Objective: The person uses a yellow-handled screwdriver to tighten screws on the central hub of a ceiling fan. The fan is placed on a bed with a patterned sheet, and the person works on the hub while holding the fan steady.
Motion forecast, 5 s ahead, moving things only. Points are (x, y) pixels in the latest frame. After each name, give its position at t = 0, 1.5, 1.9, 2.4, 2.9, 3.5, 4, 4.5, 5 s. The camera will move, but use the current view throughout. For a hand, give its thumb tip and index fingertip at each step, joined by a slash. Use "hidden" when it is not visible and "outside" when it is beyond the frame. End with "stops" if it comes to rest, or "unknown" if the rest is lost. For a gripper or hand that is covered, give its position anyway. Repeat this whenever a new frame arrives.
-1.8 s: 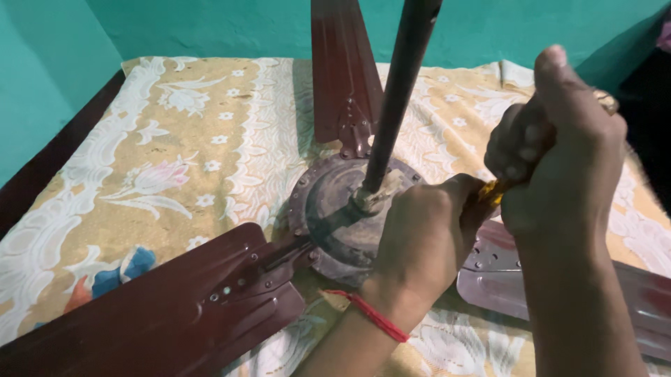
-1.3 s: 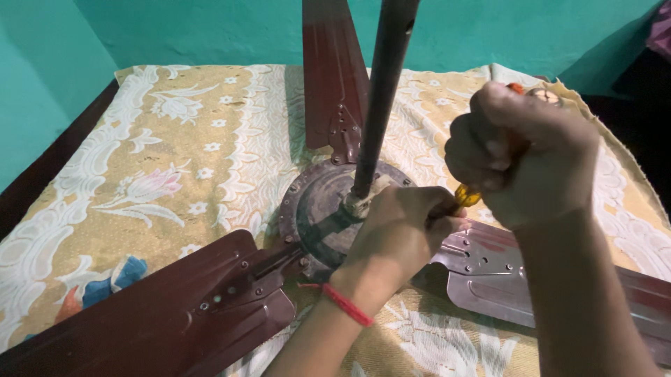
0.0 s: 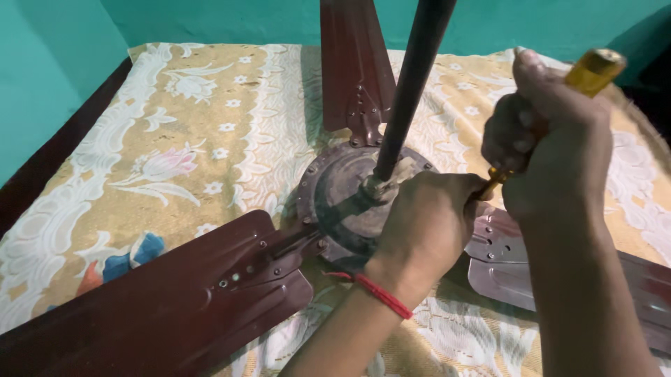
yellow-handled screwdriver: (514, 165) (518, 170) (526, 166) (539, 172) (526, 177) (527, 169) (533, 167) (527, 162) (526, 168)
left hand: (476, 195)/(481, 194) (509, 198)/(522, 180) (530, 183)/(524, 173) (519, 196)/(516, 194) (519, 203)/(513, 182) (529, 206)/(519, 179) (522, 184)/(506, 176) (530, 178)/(520, 166) (517, 190)/(512, 173)
right hand: (524, 65)/(542, 111) (589, 28)/(583, 102) (600, 49)/(617, 105) (656, 24)/(602, 119) (607, 39)/(582, 124) (599, 23)/(617, 96) (607, 39)/(607, 85) (579, 47)/(586, 84) (588, 65)/(599, 97)

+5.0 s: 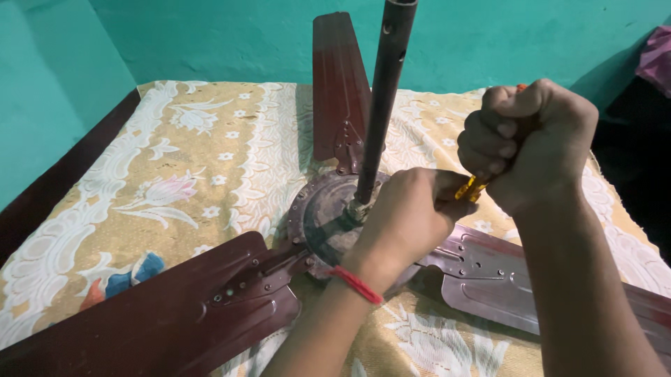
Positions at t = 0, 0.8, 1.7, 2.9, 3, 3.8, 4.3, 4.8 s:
yellow-handled screwdriver: (477, 183) (469, 182) (489, 171) (466, 177) (475, 170) (482, 178) (456, 167) (485, 161)
left hand: (473, 202)/(470, 189) (483, 201)/(470, 186) (485, 194)/(477, 178) (472, 191)/(468, 182) (471, 189)/(466, 183) (474, 200)/(467, 187) (461, 183)/(456, 181) (476, 188)/(477, 170)
right hand: (510, 103)/(522, 127) (495, 111)/(481, 110) (529, 68)/(519, 102) (494, 80)/(486, 98) (507, 80)/(498, 96) (524, 99)/(504, 106) (477, 91)/(466, 80) (528, 66)/(510, 57)

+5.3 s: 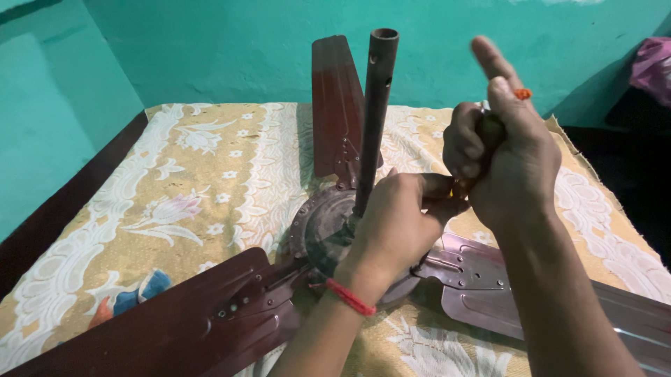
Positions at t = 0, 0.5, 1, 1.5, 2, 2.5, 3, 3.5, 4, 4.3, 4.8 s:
yellow-handled screwdriver: (464, 182) (460, 198) (463, 190) (463, 192) (463, 184) (464, 182) (473, 182) (470, 186) (474, 188) (468, 175) (468, 174)
left hand: (462, 200)/(460, 188) (463, 226)/(458, 201) (448, 202)/(437, 214) (455, 206)/(456, 201) (463, 213)/(456, 191) (458, 196)/(454, 195) (476, 203)/(469, 194) (483, 200)/(484, 179) (488, 209)/(465, 199) (476, 190)/(474, 182) (481, 199)/(468, 185)
right hand: (505, 79)/(480, 41) (479, 109)/(461, 101) (483, 98)/(480, 108) (460, 106)/(473, 132) (454, 115)/(433, 124) (472, 99)/(478, 104) (488, 94)/(479, 110) (480, 94)/(471, 88) (471, 79)/(476, 82) (462, 95)/(466, 91) (453, 129)/(462, 108)

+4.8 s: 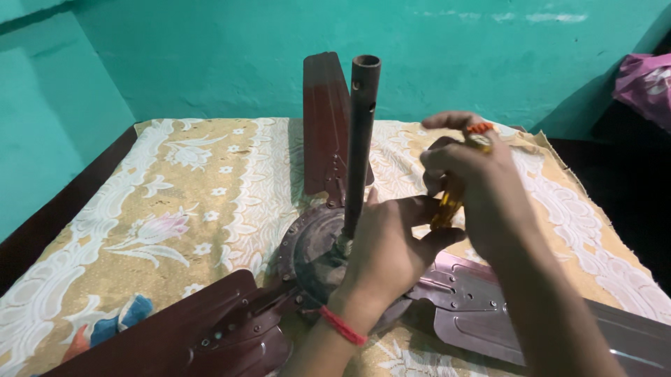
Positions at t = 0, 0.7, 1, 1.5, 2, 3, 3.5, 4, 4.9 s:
yellow-handled screwdriver: (450, 203) (446, 211) (445, 216) (439, 223) (451, 225) (428, 198) (436, 205) (442, 210) (337, 236)
left hand: (463, 229)/(450, 213) (448, 226)/(441, 217) (447, 234)/(446, 215) (447, 235)/(436, 222) (443, 239)/(437, 224) (425, 232)/(422, 208) (430, 235)/(426, 213) (430, 237)/(425, 214) (329, 264)/(335, 244)
right hand: (434, 158)/(442, 137) (430, 126)/(464, 138) (438, 128)/(453, 155) (444, 118)/(461, 158) (461, 132)/(452, 162) (408, 299)/(411, 283) (423, 254)/(430, 254) (426, 251)/(431, 249) (331, 244)/(329, 223)

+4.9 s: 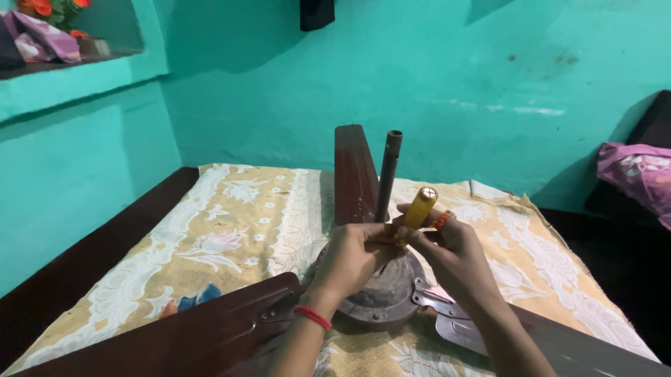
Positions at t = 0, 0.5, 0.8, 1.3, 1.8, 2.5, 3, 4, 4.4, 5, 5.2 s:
yellow-handled screwdriver: (410, 224) (379, 217) (364, 221) (371, 217) (381, 205) (380, 207) (366, 220) (363, 222) (359, 223) (366, 221) (363, 219)
left hand: (402, 249)/(406, 232) (330, 250)/(334, 234) (333, 261)/(340, 241) (363, 268)/(359, 257) (359, 262)/(354, 260) (358, 258)/(361, 253) (358, 253)/(362, 249) (365, 242)/(366, 224) (358, 244)/(361, 224) (367, 240)/(362, 227) (377, 245)/(366, 222)
right hand: (406, 230)/(401, 212) (374, 225)/(371, 213) (358, 227)/(366, 217) (354, 215)/(374, 208) (352, 204)/(389, 193) (349, 202)/(387, 194) (383, 134)/(378, 179) (373, 154)/(363, 152) (367, 158)/(354, 166) (373, 140)/(369, 140) (372, 117)/(365, 153)

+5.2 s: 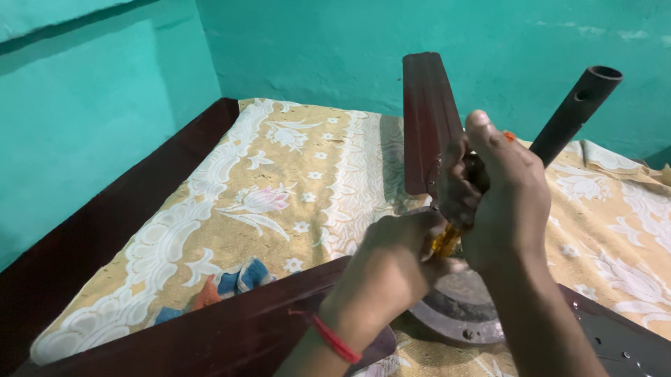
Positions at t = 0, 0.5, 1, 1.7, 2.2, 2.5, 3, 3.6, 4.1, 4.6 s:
yellow-handled screwdriver: (449, 236) (448, 230) (447, 226) (452, 227) (447, 228) (446, 230) (447, 226) (443, 230) (446, 231) (445, 220)
left hand: (458, 265)/(444, 236) (453, 238)/(449, 236) (443, 259)/(438, 239) (445, 244)/(454, 219) (434, 249)/(446, 232) (442, 256)/(453, 229) (442, 252)/(445, 228) (442, 248)/(446, 228) (441, 260)/(446, 224) (439, 238)/(443, 220)
right hand: (481, 123)/(465, 163) (471, 121)/(443, 159) (459, 137)/(438, 149) (468, 154)/(453, 155) (452, 140)/(474, 137) (455, 153)/(462, 145) (454, 161)/(461, 144) (453, 164)/(440, 154) (454, 171)/(456, 145) (437, 181)/(452, 146)

